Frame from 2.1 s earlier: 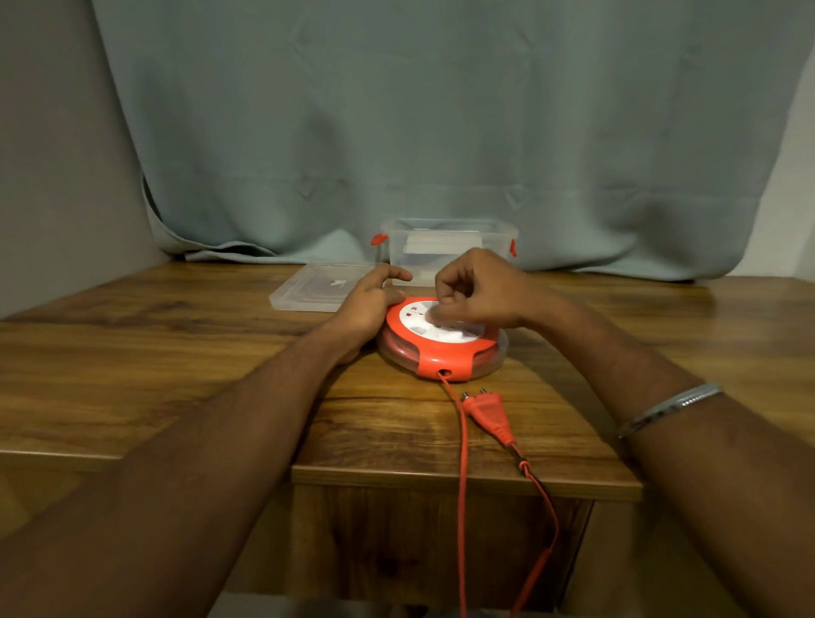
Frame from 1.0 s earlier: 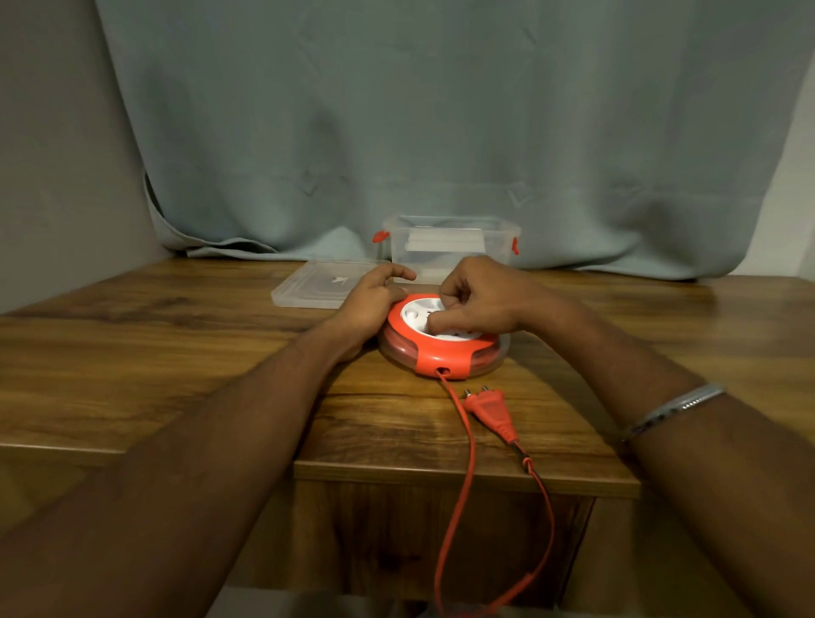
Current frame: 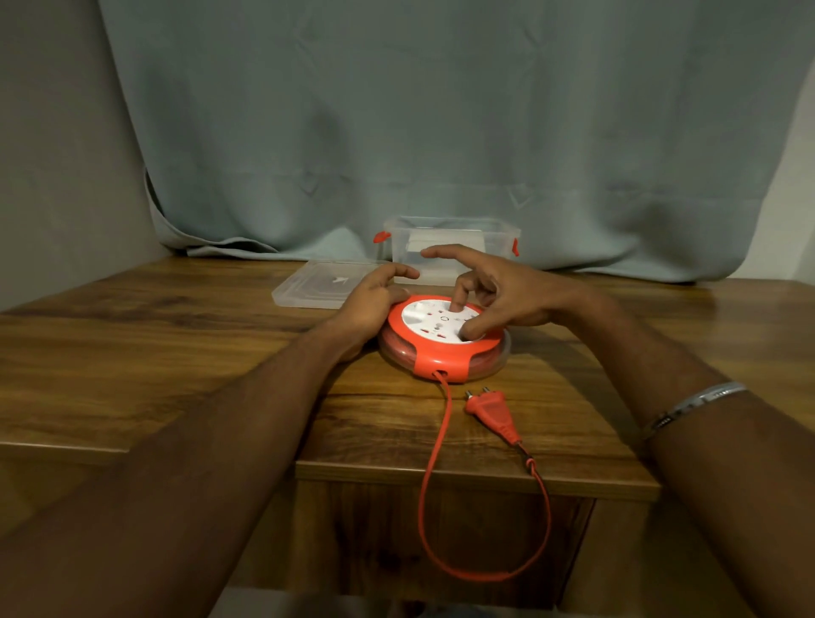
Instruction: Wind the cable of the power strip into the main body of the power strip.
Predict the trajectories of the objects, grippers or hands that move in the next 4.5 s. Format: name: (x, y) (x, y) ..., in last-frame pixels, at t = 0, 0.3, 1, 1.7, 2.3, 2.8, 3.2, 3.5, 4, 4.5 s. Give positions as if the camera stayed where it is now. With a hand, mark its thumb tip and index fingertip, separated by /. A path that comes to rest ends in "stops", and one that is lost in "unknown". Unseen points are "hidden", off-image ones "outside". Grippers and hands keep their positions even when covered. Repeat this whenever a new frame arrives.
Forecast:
round red and white power strip reel: (444, 335) (445, 335) (447, 334) (445, 336) (445, 333) (446, 334) (445, 333) (445, 333) (449, 333) (460, 345)
left hand: (402, 294)/(417, 279) (403, 293)/(418, 280) (403, 292)/(418, 280) (401, 293)/(408, 269) (400, 293)/(407, 271) (401, 292)/(416, 272) (403, 293)/(422, 286) (403, 295)/(423, 287) (405, 297)/(428, 295) (426, 306)/(444, 302)
right hand: (463, 335)/(426, 258) (450, 336)/(446, 306) (467, 327)/(455, 302) (460, 341)/(451, 306) (422, 318)/(463, 321) (473, 332)/(433, 275) (446, 335)/(449, 310) (438, 328)/(470, 323) (412, 306)/(444, 305) (441, 286)/(467, 300)

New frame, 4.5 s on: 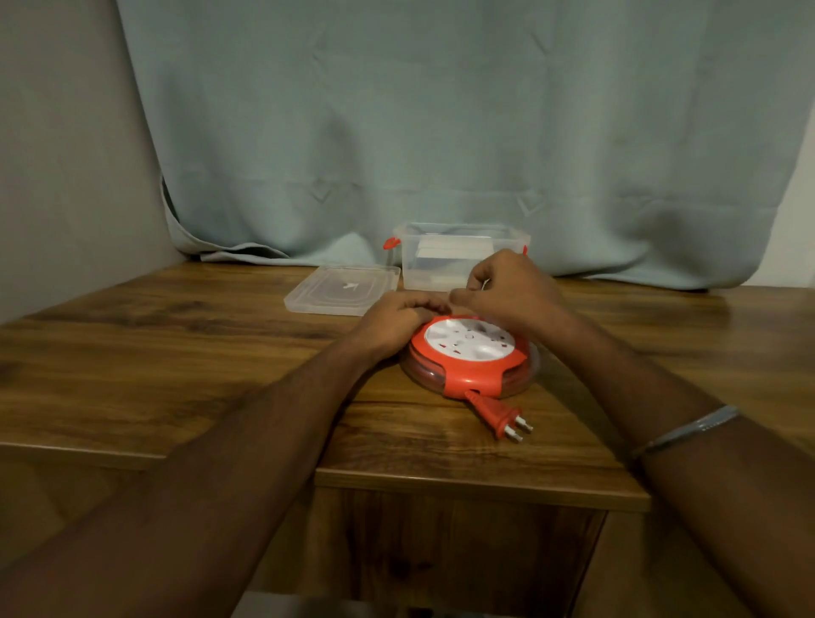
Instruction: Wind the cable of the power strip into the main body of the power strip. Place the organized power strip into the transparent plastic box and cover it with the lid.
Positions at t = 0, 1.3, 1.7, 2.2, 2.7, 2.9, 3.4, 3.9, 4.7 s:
round red and white power strip reel: (470, 353) (479, 372) (479, 372) (477, 360) (492, 164) (463, 180) (444, 267) (443, 280) (443, 280)
transparent plastic box with red latches: (460, 255) (470, 267) (466, 285) (463, 278) (463, 294) (463, 293) (465, 295) (458, 293) (458, 300)
left hand: (436, 314)/(454, 309) (417, 260)/(410, 237) (402, 273)/(389, 254) (416, 304)/(384, 250) (399, 291)/(386, 257) (400, 287)/(385, 252) (402, 288)/(386, 252) (405, 288)/(386, 252) (339, 303)/(340, 298)
right hand: (452, 294)/(478, 308) (517, 252)/(546, 245) (533, 306)/(556, 276) (499, 374)/(508, 352) (508, 178)/(522, 84) (476, 203)/(466, 120) (467, 268)/(462, 226) (514, 238)/(532, 213) (550, 259)/(558, 256)

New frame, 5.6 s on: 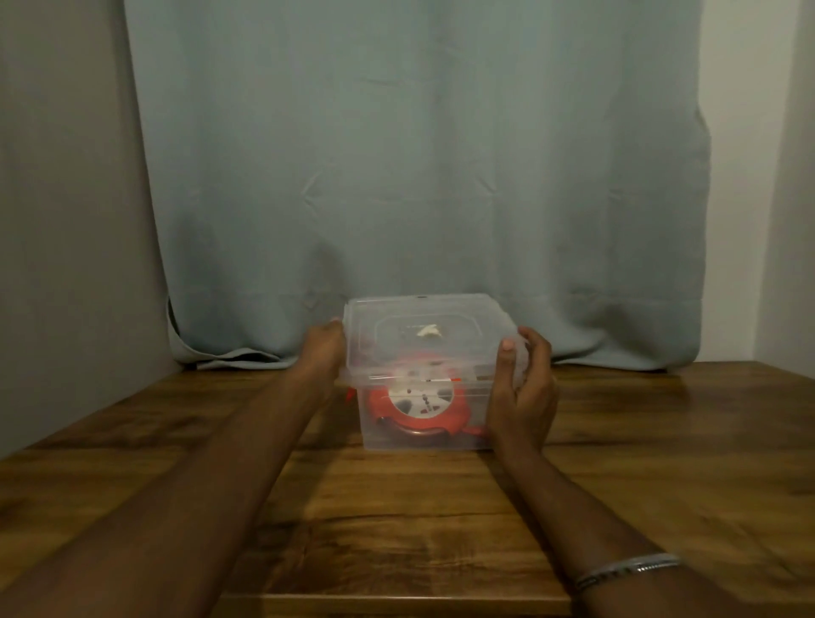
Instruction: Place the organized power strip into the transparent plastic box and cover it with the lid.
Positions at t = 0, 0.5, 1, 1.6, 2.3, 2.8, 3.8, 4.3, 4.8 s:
transparent plastic box with red latches: (430, 403) (432, 404) (428, 405) (419, 412) (422, 417) (424, 416) stops
transparent plastic lid: (429, 336) (431, 364) (427, 365) (420, 369) stops
left hand: (344, 330)/(362, 337) (370, 352)/(361, 346) (373, 352)/(370, 354) (389, 344)/(387, 327) (462, 365)/(450, 353) (461, 365)/(449, 353) (364, 374)/(365, 392) (353, 366)/(339, 368) (346, 370)/(347, 376)
right hand: (515, 342)/(520, 329) (494, 353)/(499, 356) (511, 360)/(508, 359) (507, 364)/(501, 377) (487, 365)/(475, 387) (473, 376)/(481, 394) (498, 358)/(499, 353) stops

